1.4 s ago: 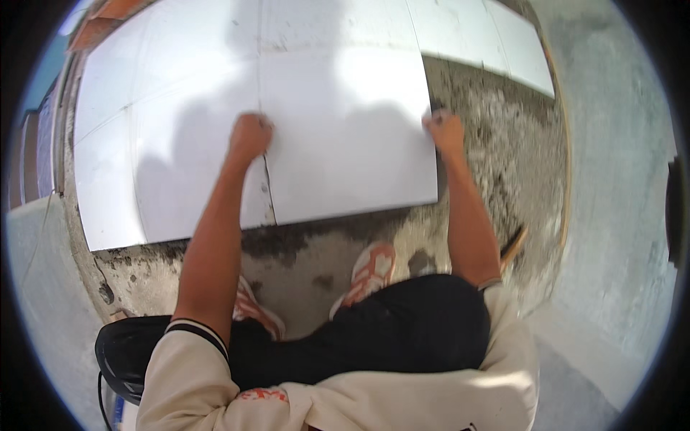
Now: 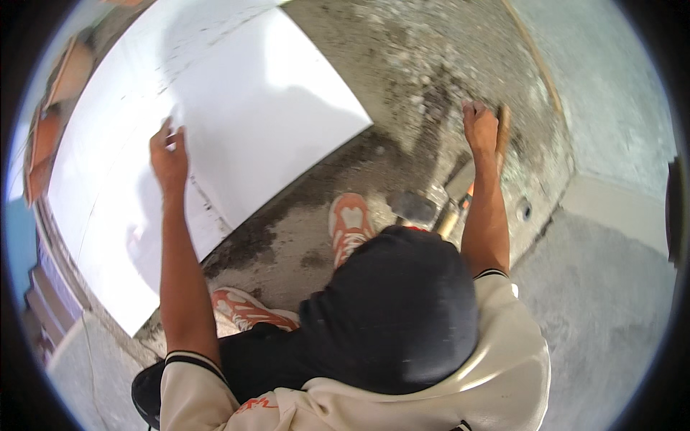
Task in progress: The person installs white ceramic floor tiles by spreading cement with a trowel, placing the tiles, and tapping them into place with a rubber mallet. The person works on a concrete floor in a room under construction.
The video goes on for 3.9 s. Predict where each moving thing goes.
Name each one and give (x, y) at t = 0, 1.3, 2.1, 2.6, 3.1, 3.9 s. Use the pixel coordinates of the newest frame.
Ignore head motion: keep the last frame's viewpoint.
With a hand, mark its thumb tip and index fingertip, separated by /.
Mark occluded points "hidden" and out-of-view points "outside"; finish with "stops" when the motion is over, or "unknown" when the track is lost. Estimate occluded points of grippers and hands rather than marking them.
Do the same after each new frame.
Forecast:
rubber mallet with wooden handle: (413, 209) (348, 96) (282, 60) (291, 38) (241, 42) (242, 72)
left hand: (180, 129)/(170, 119) (260, 144)/(236, 125) (259, 144)/(236, 125) (264, 134)/(241, 114) (263, 138)/(240, 118) unknown
right hand: (463, 101)/(466, 106) (349, 149)/(352, 156) (295, 110)/(309, 111) (284, 87)/(295, 92) (266, 86)/(278, 84) (264, 105)/(277, 99)

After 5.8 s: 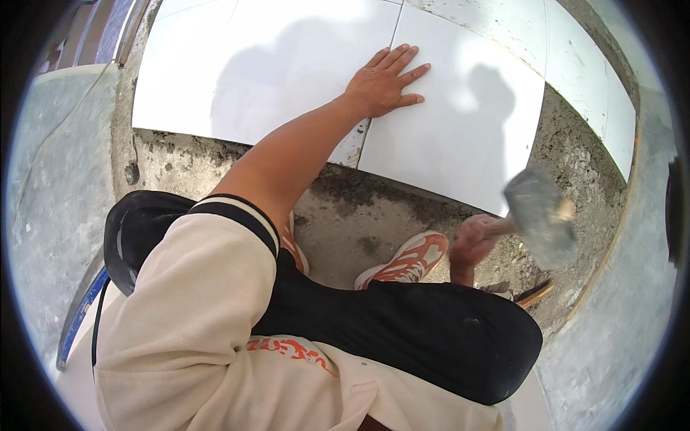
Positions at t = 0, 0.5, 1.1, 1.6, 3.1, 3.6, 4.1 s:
rubber mallet with wooden handle: (524, 221) (494, 178) (487, 164) (505, 192) (583, 176) (515, 94) (562, 121)
right hand: (469, 218)/(471, 213) (461, 213)/(467, 215) (460, 203)/(466, 207) (470, 218)/(476, 220) (534, 159)/(538, 161) (501, 133)/(506, 135) (509, 125)/(512, 126)

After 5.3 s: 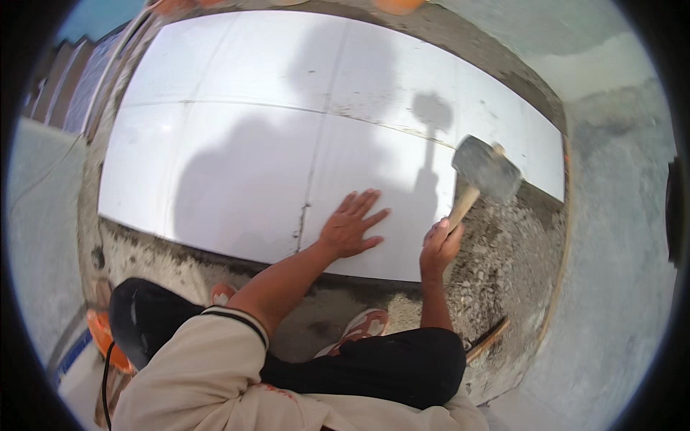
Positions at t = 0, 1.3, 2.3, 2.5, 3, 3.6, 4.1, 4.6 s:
rubber mallet with wooden handle: (478, 182) (513, 293) (459, 270) (406, 250) (409, 252) (419, 282) (423, 253) (429, 242)
left hand: (382, 237)/(388, 206) (364, 187)/(374, 166) (362, 191)/(372, 170) (363, 190)/(373, 168) (365, 194)/(371, 170) (375, 207)/(374, 176) (372, 207)/(369, 176) (381, 230)/(388, 205)
right hand: (442, 220)/(440, 223) (440, 285)/(448, 280) (414, 287)/(418, 286) (403, 289)/(410, 285) (390, 293)/(399, 290) (403, 294)/(414, 291) (400, 291)/(406, 292) (407, 284)/(413, 282)

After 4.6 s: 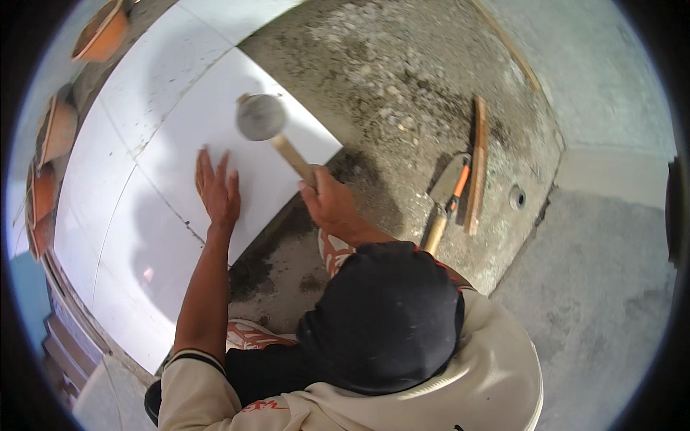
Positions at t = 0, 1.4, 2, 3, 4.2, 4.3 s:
rubber mallet with wooden handle: (274, 134) (230, 158) (233, 156) (231, 153) (317, 94) (292, 100)
cement trowel: (444, 194) (264, 42) (311, 90) (392, 118) (429, 168) (429, 168)
left hand: (239, 172)/(226, 151) (254, 161)/(259, 153) (257, 160)/(259, 152) (253, 159)/(257, 151) (252, 148)/(229, 132) (252, 149)/(229, 133)
right hand: (300, 185)/(310, 174) (290, 42)/(301, 36) (344, 98)/(354, 91) (423, 144)/(429, 130) (298, 133)/(309, 120) (297, 135)/(308, 123)

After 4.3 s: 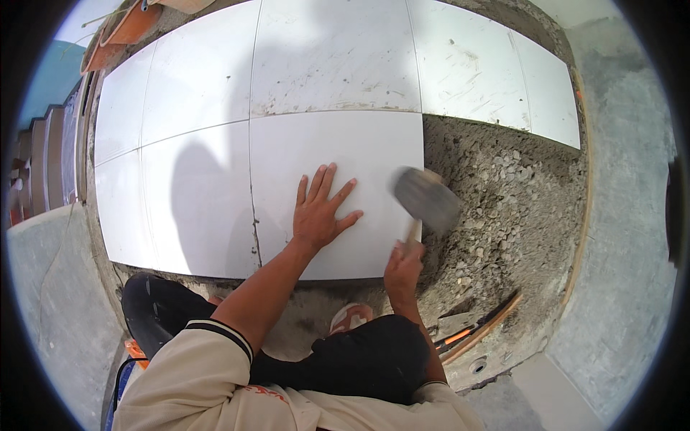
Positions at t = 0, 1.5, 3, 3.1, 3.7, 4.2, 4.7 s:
rubber mallet with wooden handle: (422, 212) (371, 150) (465, 268) (440, 246) (436, 215) (442, 232) (378, 205)
left hand: (359, 214)/(353, 182) (362, 209)/(363, 187) (360, 140)/(353, 109) (362, 142)/(354, 110) (359, 139)/(350, 109) (257, 135)/(253, 113) (260, 132)/(256, 110)
right hand: (402, 246)/(415, 240) (380, 187)/(388, 184) (408, 261)/(410, 256) (398, 255)/(403, 254) (395, 248)/(402, 244) (375, 252)/(377, 246) (357, 244)/(362, 243)

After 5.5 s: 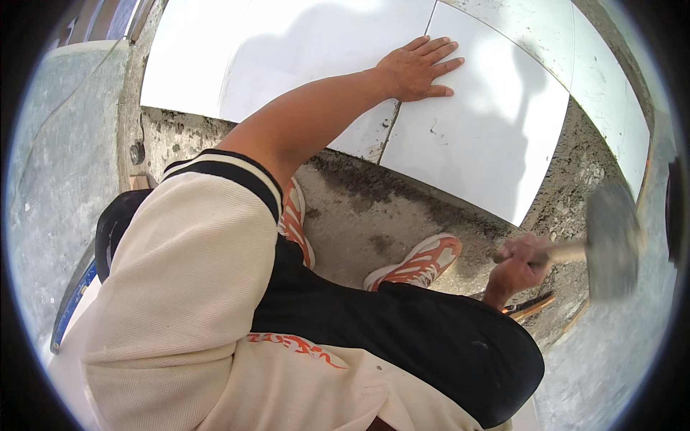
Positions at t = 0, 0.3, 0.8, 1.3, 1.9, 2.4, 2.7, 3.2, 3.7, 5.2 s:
rubber mallet with wooden handle: (591, 248) (499, 188) (557, 245) (501, 175) (479, 182) (501, 185) (510, 188) (527, 214) (555, 206) (575, 198)
right hand: (526, 236)/(525, 236) (471, 218)/(470, 226) (492, 212)/(493, 216) (483, 208)/(482, 214) (461, 218)/(467, 220) (476, 220)/(480, 225) (486, 224)/(489, 224) (497, 226)/(499, 225) (518, 224)/(511, 223) (513, 185)/(504, 190)

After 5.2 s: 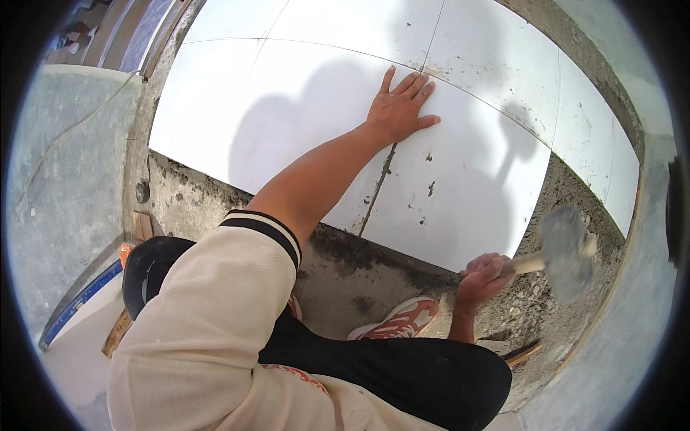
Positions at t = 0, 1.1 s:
rubber mallet with wooden handle: (550, 258) (535, 313)
left hand: (436, 118)/(431, 83) (405, 167)/(427, 118)
right hand: (487, 251)/(480, 255) (473, 295)/(476, 285)

